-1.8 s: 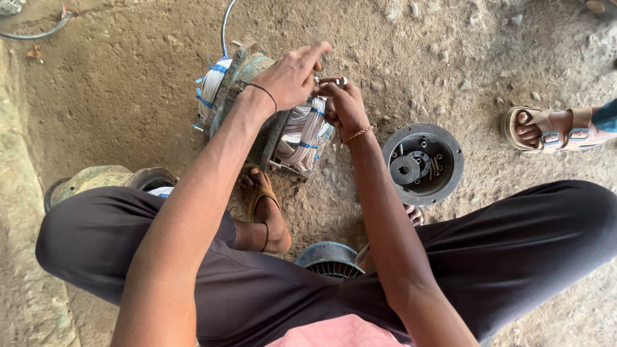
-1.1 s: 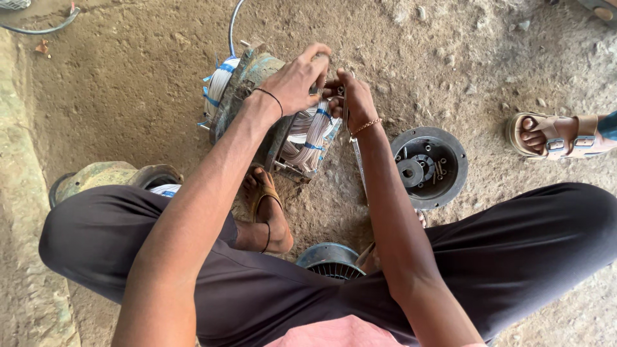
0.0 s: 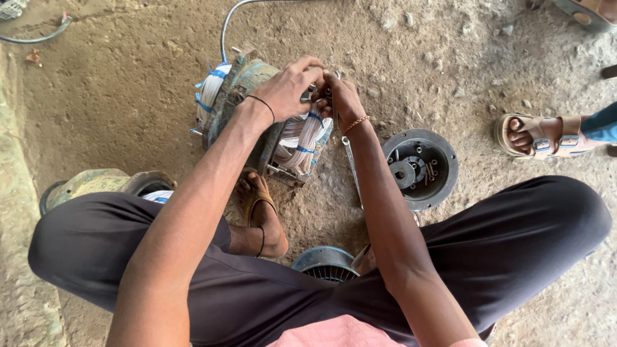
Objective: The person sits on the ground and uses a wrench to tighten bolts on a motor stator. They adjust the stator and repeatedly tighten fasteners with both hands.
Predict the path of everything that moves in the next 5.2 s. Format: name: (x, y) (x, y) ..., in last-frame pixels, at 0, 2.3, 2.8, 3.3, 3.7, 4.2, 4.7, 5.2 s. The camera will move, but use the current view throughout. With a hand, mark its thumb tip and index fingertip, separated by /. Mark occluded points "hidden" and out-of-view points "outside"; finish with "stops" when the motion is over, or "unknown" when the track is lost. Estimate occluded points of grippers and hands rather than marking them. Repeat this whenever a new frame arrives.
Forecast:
motor stator with white windings: (264, 118) (283, 70) (286, 85) (292, 80) (295, 77) (301, 84) (298, 83) (295, 83)
steel bolt with nut: (323, 92) hidden (428, 77) (379, 94) (344, 107) (343, 109) (343, 110) (346, 115)
left hand: (308, 104)/(317, 81) (329, 18)/outside (401, 81)/(395, 78) unknown
right hand: (328, 68)/(319, 85) (366, 15)/(367, 43) (450, 61)/(429, 55) (363, 104)/(360, 110) (357, 106)/(354, 103) (350, 102)/(348, 112) (370, 101)/(351, 119) (364, 119)/(357, 115)

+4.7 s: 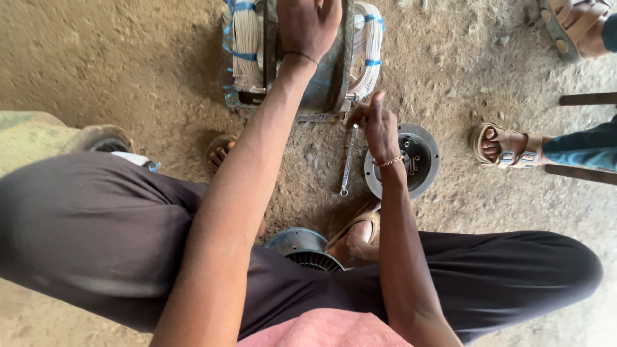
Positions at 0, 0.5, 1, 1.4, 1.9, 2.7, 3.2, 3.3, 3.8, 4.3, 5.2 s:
right hand: (387, 95)/(356, 107) (367, 109)/(359, 103) (375, 95)/(369, 92) (360, 93)/(353, 90) (374, 83)/(356, 103) (358, 98)/(353, 93) (363, 89)/(354, 108) (367, 84)/(354, 109) (390, 90)/(361, 113) (347, 109)/(352, 95) (440, 108)/(417, 103)

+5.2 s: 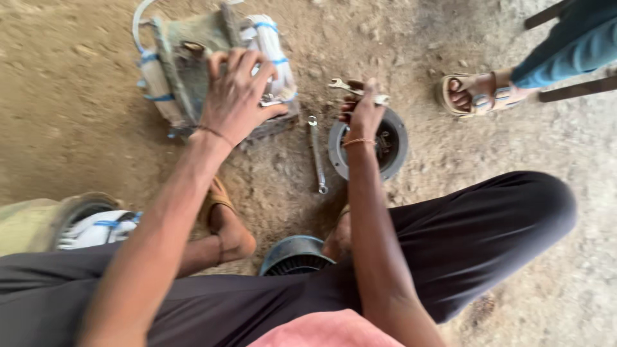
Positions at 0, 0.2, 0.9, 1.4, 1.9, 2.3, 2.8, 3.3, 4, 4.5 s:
double ring spanner: (317, 154) (317, 154) (317, 154) (317, 154) (312, 148) (306, 148) (305, 110) (302, 110) (280, 102) (279, 101)
open-ended wrench: (358, 92) (349, 96) (302, 85) (237, 66) (230, 75) (237, 84) (241, 102) (247, 120) (240, 96) (247, 113)
left hand: (288, 111)/(274, 68) (274, 106)/(268, 69) (283, 78)/(284, 45) (221, 49)/(242, 31) (216, 70)/(235, 69) (228, 84)/(243, 86) (238, 99)/(254, 104) (240, 119)/(255, 124) (245, 94)/(249, 83) (253, 116)/(255, 107)
right hand: (373, 77)/(353, 81) (355, 87)/(337, 91) (309, 73)/(305, 71) (311, 142)/(316, 138) (308, 171)/(317, 139) (308, 160)/(315, 149) (307, 117)/(308, 113) (301, 113)/(304, 110) (273, 100)/(280, 94) (271, 99)/(276, 92)

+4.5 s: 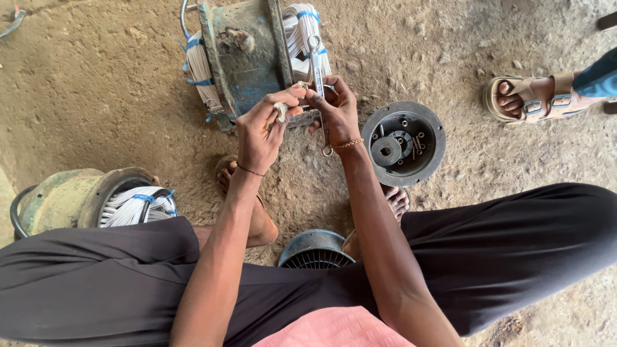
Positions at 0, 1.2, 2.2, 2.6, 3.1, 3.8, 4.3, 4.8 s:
double ring spanner: (320, 94) (320, 95) (323, 115) (365, 104) (365, 103) (327, 118) (321, 130) (323, 147)
left hand: (293, 108)/(296, 99) (298, 114)/(304, 105) (298, 104)/(302, 96) (297, 101)/(302, 96) (298, 100)/(304, 94) (301, 101)/(304, 92) (306, 105)/(310, 97) (307, 104)/(309, 94)
right hand: (311, 92)/(317, 85) (311, 92)/(315, 86) (328, 134)/(325, 99) (375, 100)/(364, 99) (357, 110)/(353, 108) (330, 129)/(330, 104) (327, 137)/(326, 108) (332, 187)/(341, 151)

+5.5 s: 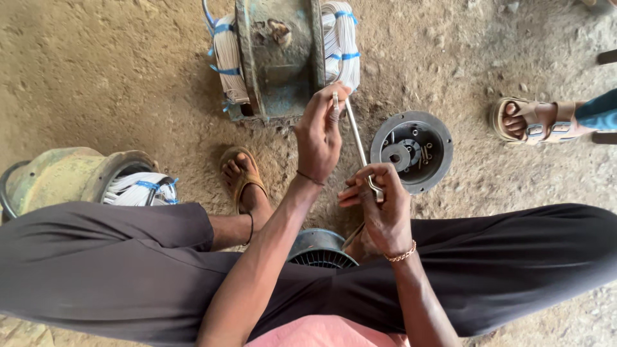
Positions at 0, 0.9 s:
open-ended wrench: (335, 100) (298, 76)
left hand: (337, 101)/(345, 95) (306, 78)/(306, 65)
right hand: (361, 181)/(359, 174) (378, 184)/(368, 171)

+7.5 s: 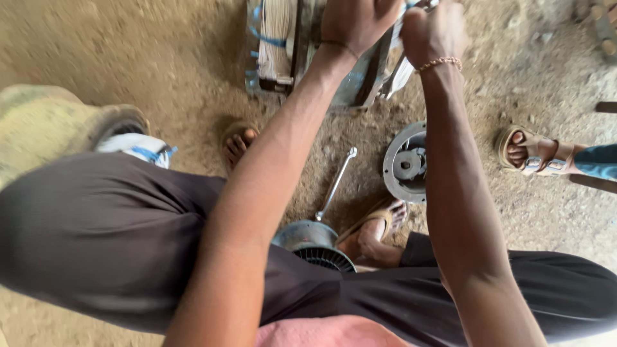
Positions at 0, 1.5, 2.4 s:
open-ended wrench: (416, 10) (402, 134) (395, 126)
right hand: (415, 21)/(408, 32) (404, 133)/(404, 120) (391, 118)/(392, 126)

